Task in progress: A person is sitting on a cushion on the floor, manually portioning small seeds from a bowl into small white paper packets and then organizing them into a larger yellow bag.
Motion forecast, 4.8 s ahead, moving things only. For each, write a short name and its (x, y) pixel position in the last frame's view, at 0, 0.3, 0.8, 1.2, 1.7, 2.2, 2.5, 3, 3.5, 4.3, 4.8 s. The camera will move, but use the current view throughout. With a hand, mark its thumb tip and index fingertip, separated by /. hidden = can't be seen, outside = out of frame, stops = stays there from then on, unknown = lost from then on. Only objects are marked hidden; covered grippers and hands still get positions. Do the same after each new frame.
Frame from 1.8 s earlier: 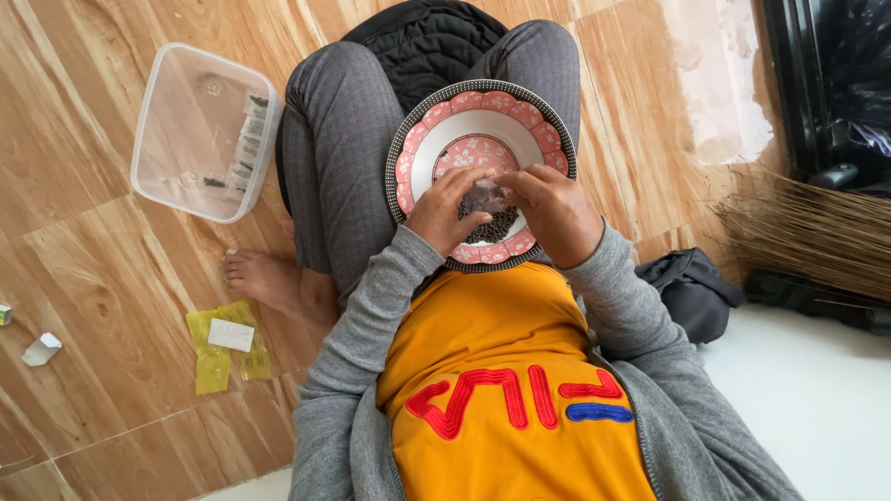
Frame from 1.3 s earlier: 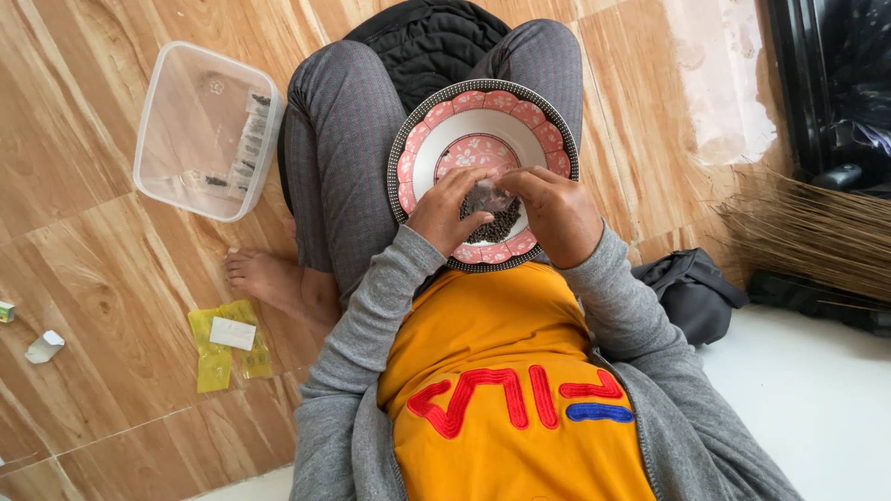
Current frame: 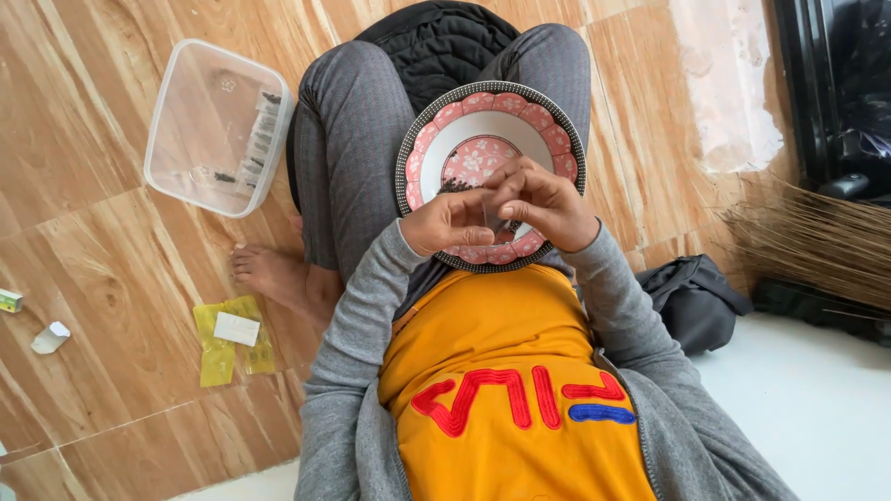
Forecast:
small clear plastic seed packet: (497, 212) (493, 200) (488, 195) (485, 191) (489, 198) (487, 199) (488, 199) (476, 205) (480, 189) (481, 191) (488, 190)
left hand: (500, 241)/(517, 201) (499, 201)/(504, 189) (480, 177)/(485, 164) (484, 178)/(483, 167) (484, 184)/(484, 174) (480, 192)/(483, 182) (481, 189)/(484, 178) (488, 185)/(485, 180) (476, 174)/(475, 161) (484, 173)/(481, 163) (485, 177)/(483, 163)
right hand: (500, 208)/(496, 199) (492, 187)/(502, 178) (500, 185)/(499, 183) (519, 168)/(498, 169) (490, 195)/(489, 188) (488, 196)/(487, 190) (490, 191)/(489, 193) (480, 206)/(482, 205) (500, 177)/(490, 184) (484, 187)/(489, 189) (489, 182)/(495, 179)

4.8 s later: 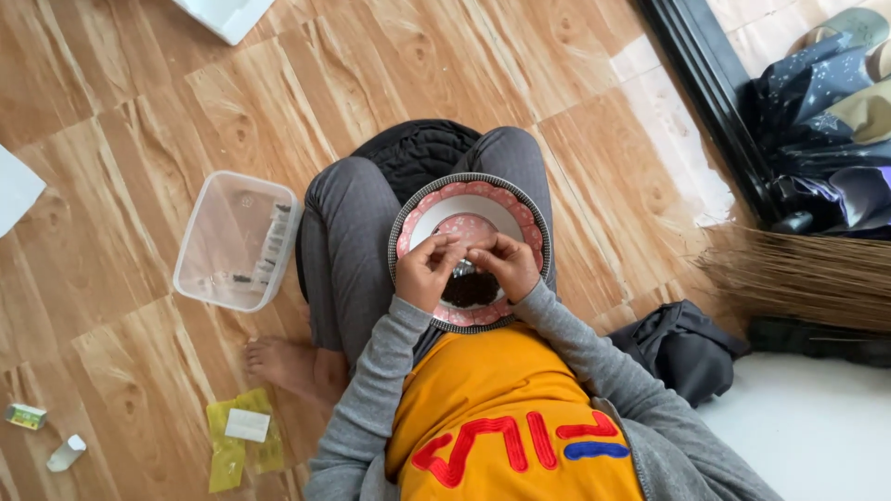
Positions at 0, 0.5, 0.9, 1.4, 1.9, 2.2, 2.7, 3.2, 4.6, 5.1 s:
right hand: (467, 252)/(472, 250) (496, 225)/(481, 233) (475, 240)/(470, 237) (475, 242)/(476, 242) (481, 241)/(472, 235) (469, 261)/(466, 252) (464, 263)/(465, 254) (466, 260)/(465, 254) (492, 231)/(469, 241) (467, 257)/(471, 254)

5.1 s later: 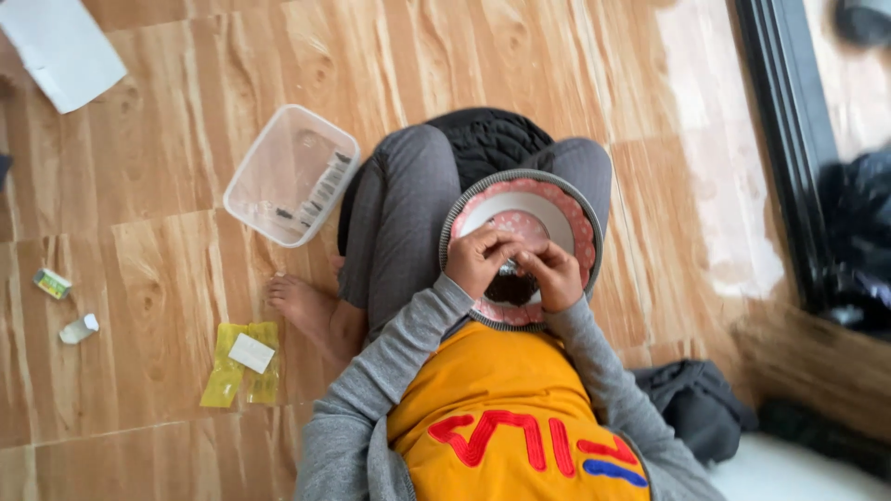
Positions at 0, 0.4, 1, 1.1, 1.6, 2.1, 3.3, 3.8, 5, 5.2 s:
left hand: (522, 242)/(520, 237) (524, 244)/(523, 240) (515, 240)/(521, 232) (508, 237)/(518, 229) (521, 237)/(529, 226) (516, 244)/(521, 218) (509, 246)/(525, 223) (515, 242)/(511, 233) (472, 164)/(460, 164) (478, 176)/(470, 183)
right hand: (520, 253)/(524, 252) (529, 251)/(530, 249) (534, 247)/(538, 237) (539, 246)/(543, 236) (529, 250)/(531, 237) (533, 248)/(533, 236) (534, 249)/(539, 239) (521, 254)/(546, 234) (535, 258)/(535, 252) (534, 260)/(533, 256)

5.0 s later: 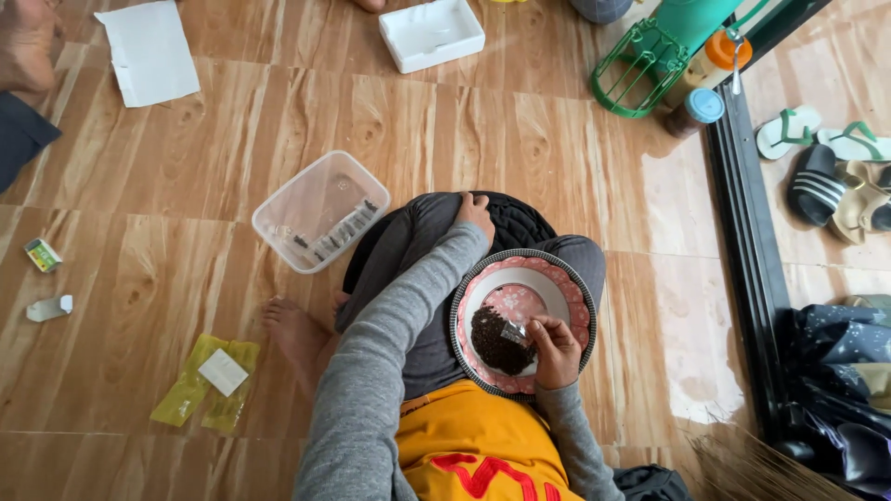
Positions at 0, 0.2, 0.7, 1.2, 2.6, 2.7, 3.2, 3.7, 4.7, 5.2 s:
left hand: (487, 233)/(476, 231) (488, 245)/(480, 250) (485, 249)/(479, 252) (476, 196)/(460, 190) (516, 311)/(520, 303) (515, 310)/(518, 301) (514, 308)/(516, 296) (496, 295)/(496, 306) (516, 305)/(514, 297) (514, 313)/(518, 295)
right hand: (534, 322)/(535, 317) (534, 323)/(533, 320) (534, 321)/(533, 318) (532, 319)/(530, 316) (548, 308)/(533, 311) (552, 308)/(533, 307) (522, 323)/(522, 312) (546, 320)/(533, 313) (516, 327)/(520, 317) (527, 320)/(524, 318)

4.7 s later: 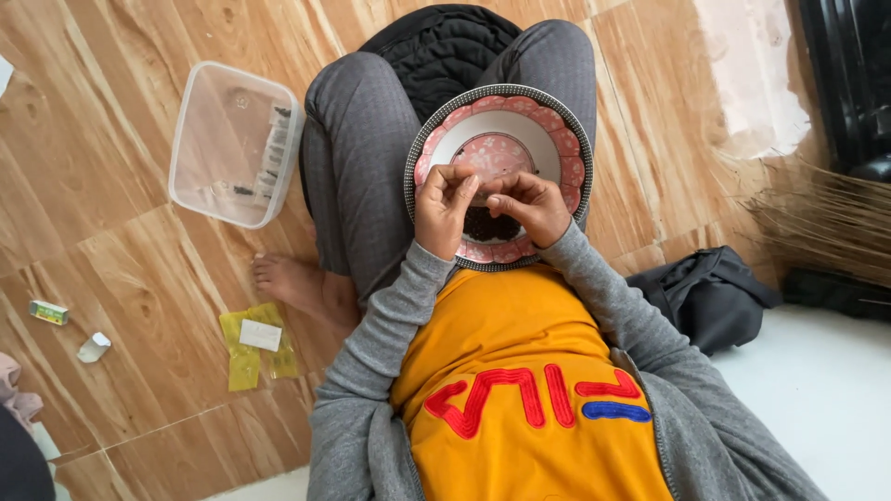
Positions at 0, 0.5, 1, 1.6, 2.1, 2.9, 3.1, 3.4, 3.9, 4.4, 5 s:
right hand: (490, 199)/(490, 183) (500, 184)/(496, 182) (502, 182)/(495, 175) (505, 182)/(495, 176) (508, 180)/(499, 174) (507, 180)/(499, 175) (506, 180)/(498, 175) (506, 180)/(497, 174) (505, 179)/(497, 174) (505, 177)/(496, 171) (512, 174)/(497, 174)

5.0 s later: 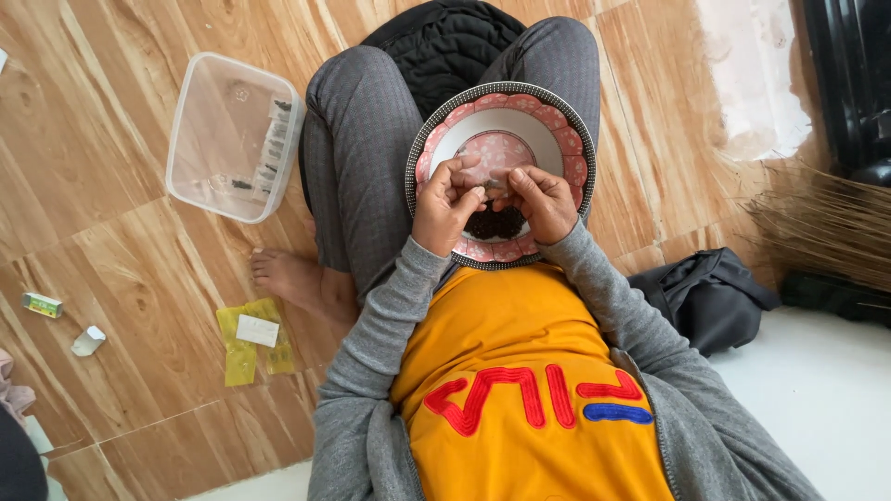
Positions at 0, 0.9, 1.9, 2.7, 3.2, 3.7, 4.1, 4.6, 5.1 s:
small clear plastic seed packet: (491, 182) (491, 182) (489, 183) (490, 182) (489, 181) (493, 192) (494, 191) (496, 202) (495, 193)
left hand: (480, 190)/(474, 158) (481, 190)/(475, 158) (483, 191)/(479, 159) (482, 192)/(479, 161) (483, 192)/(479, 161) (484, 187)/(485, 176) (482, 181)/(488, 180) (495, 190)/(496, 181) (473, 185)/(488, 170)
right hand: (514, 173)/(499, 173) (506, 188)/(500, 167) (498, 194)/(500, 166) (498, 194)/(500, 166) (497, 196)/(500, 168) (502, 183)/(499, 177) (533, 165)/(505, 163) (499, 187)/(503, 173) (516, 184)/(509, 179)

